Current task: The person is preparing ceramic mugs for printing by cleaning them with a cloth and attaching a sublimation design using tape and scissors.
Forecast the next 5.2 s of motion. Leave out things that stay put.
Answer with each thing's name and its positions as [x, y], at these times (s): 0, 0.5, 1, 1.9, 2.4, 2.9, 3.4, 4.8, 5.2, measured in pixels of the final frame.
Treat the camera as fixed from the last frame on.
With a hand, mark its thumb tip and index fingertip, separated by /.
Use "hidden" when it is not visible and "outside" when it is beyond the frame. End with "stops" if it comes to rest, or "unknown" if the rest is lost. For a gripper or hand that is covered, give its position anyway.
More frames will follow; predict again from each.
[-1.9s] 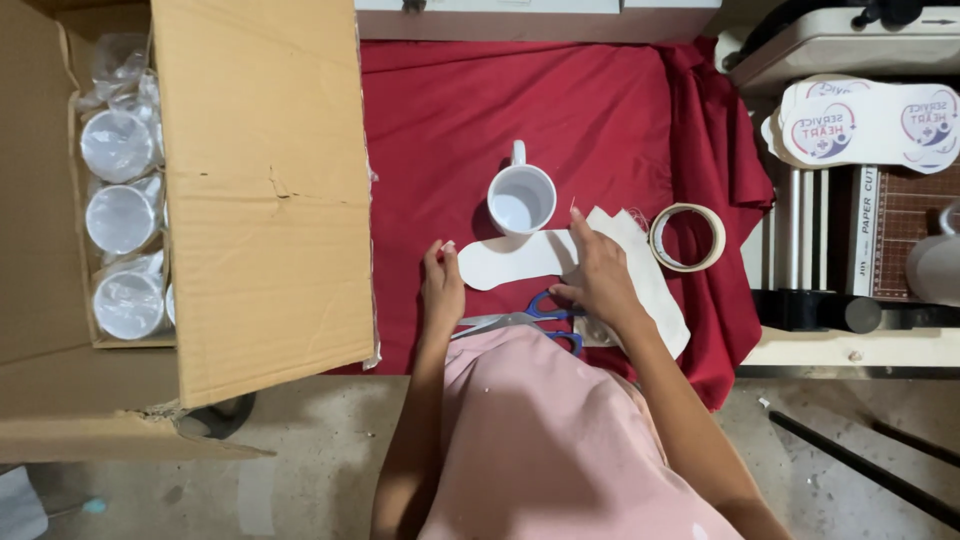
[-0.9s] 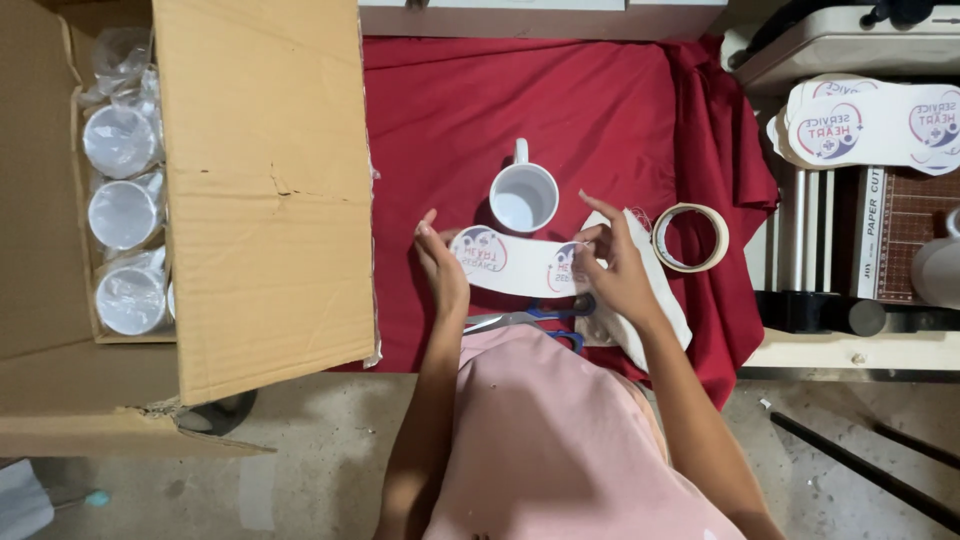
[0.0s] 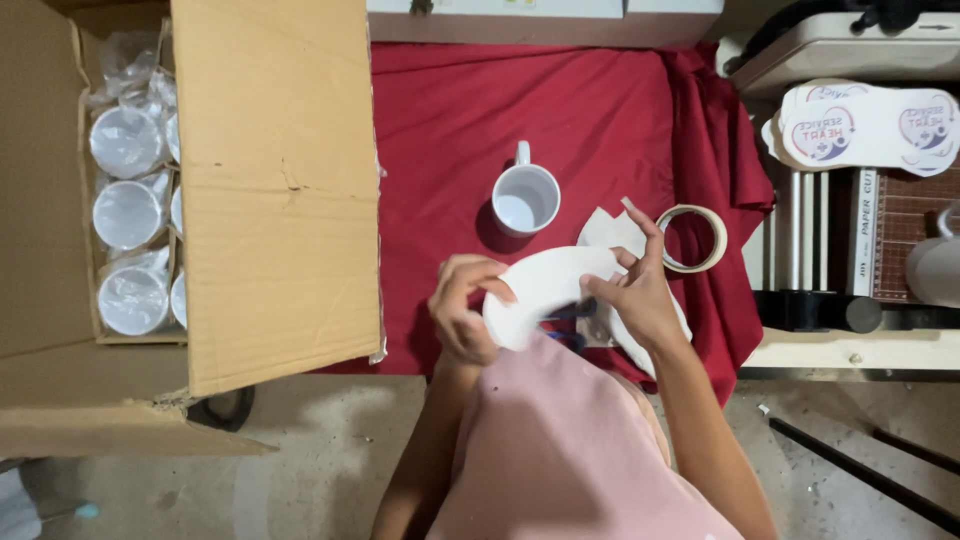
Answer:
white ceramic mug: [525, 199] [525, 199] [528, 215] [527, 231] [517, 247] [533, 262] [527, 278] [523, 303] [513, 307]
printed sublimation paper strip: [549, 280] [527, 245] [527, 251] [528, 251] [515, 256] [529, 266] [529, 286] [534, 318] [524, 309]
small piece of tape: [626, 201] [594, 203] [581, 174] [601, 150] [635, 140] [646, 158] [609, 291] [608, 250] [597, 253]
left hand: [475, 342]/[492, 291] [480, 263]/[476, 239] [467, 233]/[466, 207] [458, 234]/[462, 181] [544, 280]/[441, 181] [546, 291]/[477, 163] [545, 311]/[460, 172] [553, 357]/[482, 201] [537, 347]/[428, 187]
right hand: [584, 283]/[628, 207] [571, 263]/[598, 209] [560, 227]/[585, 179] [569, 228]/[606, 160] [565, 241]/[636, 154] [578, 265]/[645, 175] [621, 294]/[623, 283] [588, 271]/[626, 235] [580, 272]/[606, 241]

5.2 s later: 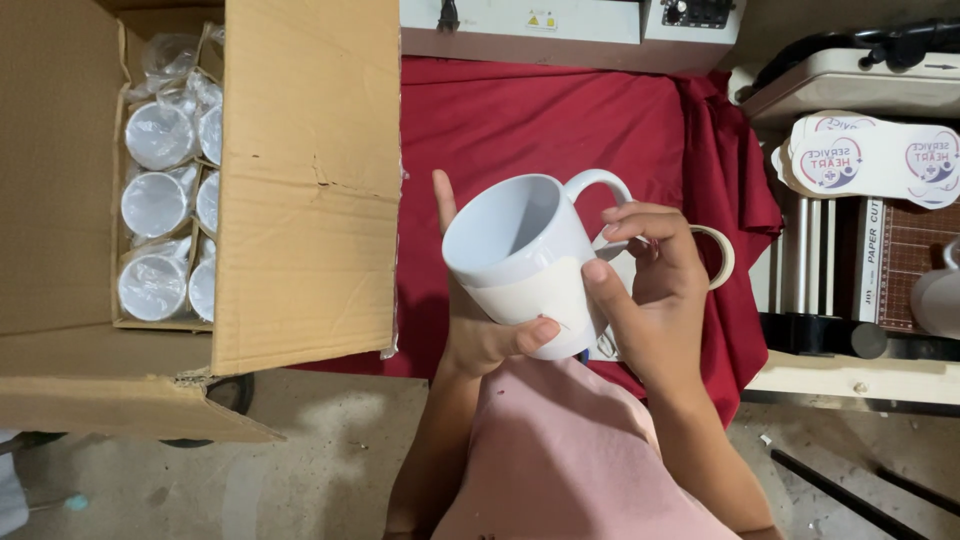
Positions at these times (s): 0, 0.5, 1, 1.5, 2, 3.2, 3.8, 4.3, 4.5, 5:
white ceramic mug: [528, 266] [526, 246] [566, 229] [648, 220] [614, 243] [577, 235] [583, 237] stops
printed sublimation paper strip: [531, 294] [530, 259] [569, 241] [831, 166] [698, 178] [622, 251] [625, 236] [626, 228] stops
small piece of tape: hidden hidden hidden hidden hidden [588, 288] [552, 258] [549, 287] [560, 297] [571, 288]
left hand: [542, 325]/[449, 174] [552, 280]/[425, 174] [529, 317]/[430, 189] [553, 295]/[521, 209] [480, 210]/[513, 183] [578, 290]/[504, 212] [563, 266]/[507, 211] [564, 288]/[538, 273] [570, 302]/[544, 282] [556, 294]/[548, 274]
right hand: [587, 264]/[614, 235] [531, 357]/[604, 223] [558, 332]/[621, 200] [737, 287]/[643, 211] [681, 309]/[614, 214] [536, 295]/[609, 234] [527, 301]/[614, 231] [528, 298]/[614, 224] stops

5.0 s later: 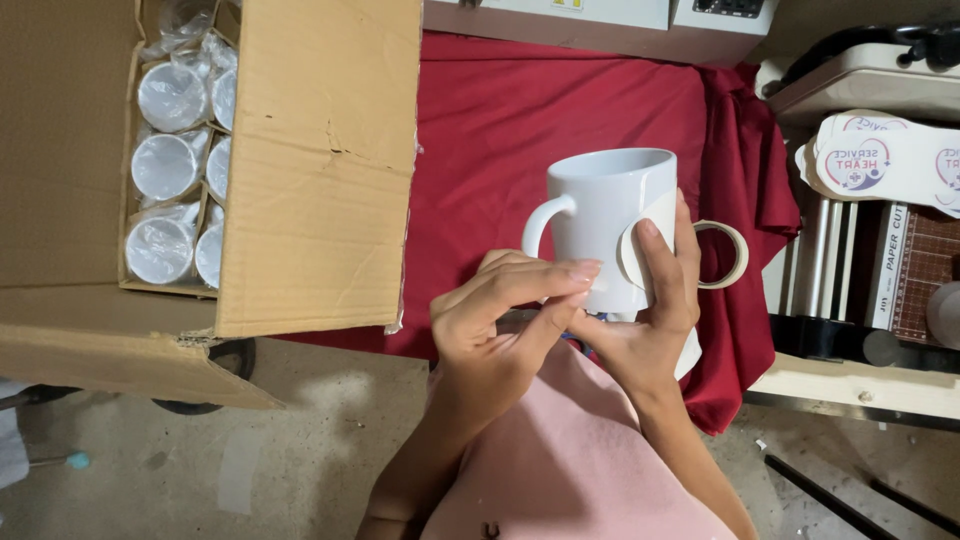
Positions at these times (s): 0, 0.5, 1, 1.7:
white ceramic mug: [612, 233] [622, 231] [643, 223] [642, 223]
printed sublimation paper strip: [657, 228] [666, 222] [686, 219] [684, 221]
small piece of tape: [595, 287] [626, 261] [649, 251] [649, 273]
left hand: [579, 292]/[573, 271] [621, 281]/[608, 255] [644, 263]/[634, 247] [624, 278]/[640, 257]
right hand: [549, 295]/[644, 225] [556, 288]/[644, 224] [572, 272]/[665, 220] [570, 270]/[663, 233]

